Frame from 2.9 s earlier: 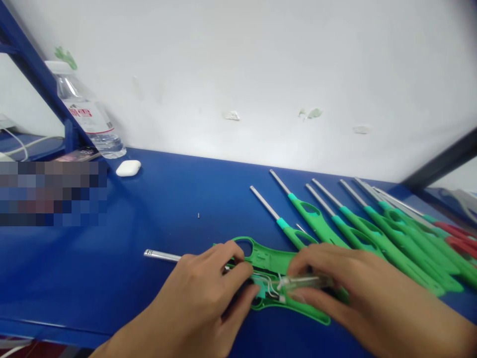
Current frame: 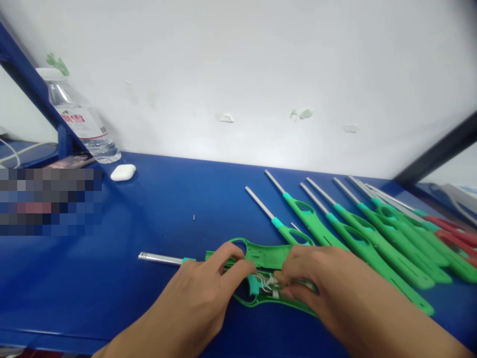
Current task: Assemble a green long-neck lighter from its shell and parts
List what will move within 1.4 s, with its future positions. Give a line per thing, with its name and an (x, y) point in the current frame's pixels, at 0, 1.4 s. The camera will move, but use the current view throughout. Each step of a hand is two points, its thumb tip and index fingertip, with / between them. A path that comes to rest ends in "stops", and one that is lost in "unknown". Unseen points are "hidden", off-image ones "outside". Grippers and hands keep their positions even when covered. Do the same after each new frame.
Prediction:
left hand: (221, 267)/(254, 270) (244, 290)/(263, 293)

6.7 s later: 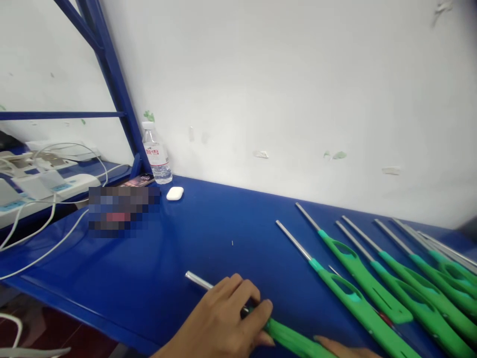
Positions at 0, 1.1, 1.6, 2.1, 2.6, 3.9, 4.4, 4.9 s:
green long-neck lighter body: (271, 326) (252, 296) (249, 290) (237, 268) (238, 269) (233, 266) stops
green lighter shell half: (287, 336) (268, 299) (268, 293) (252, 269) (253, 269) (249, 265) (252, 263) (254, 271)
left hand: (273, 330)/(270, 305) (240, 299)/(250, 282) (244, 296)/(252, 274) (227, 273)/(238, 253) (226, 276)/(239, 254) (240, 275)/(239, 254) (246, 274)/(241, 253) (247, 267)/(241, 250)

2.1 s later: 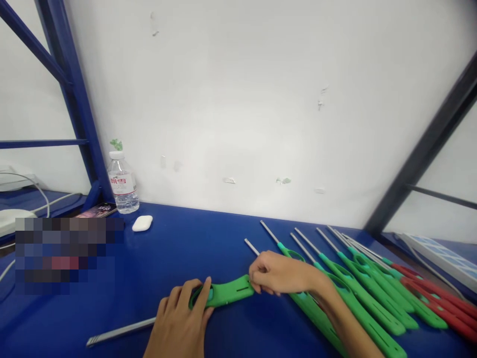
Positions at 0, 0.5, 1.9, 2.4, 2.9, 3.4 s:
left hand: (201, 303)/(212, 279) (200, 306)/(213, 280) (214, 302)/(213, 280) (220, 299)/(215, 278) (221, 292)/(215, 275) (215, 282)/(208, 264)

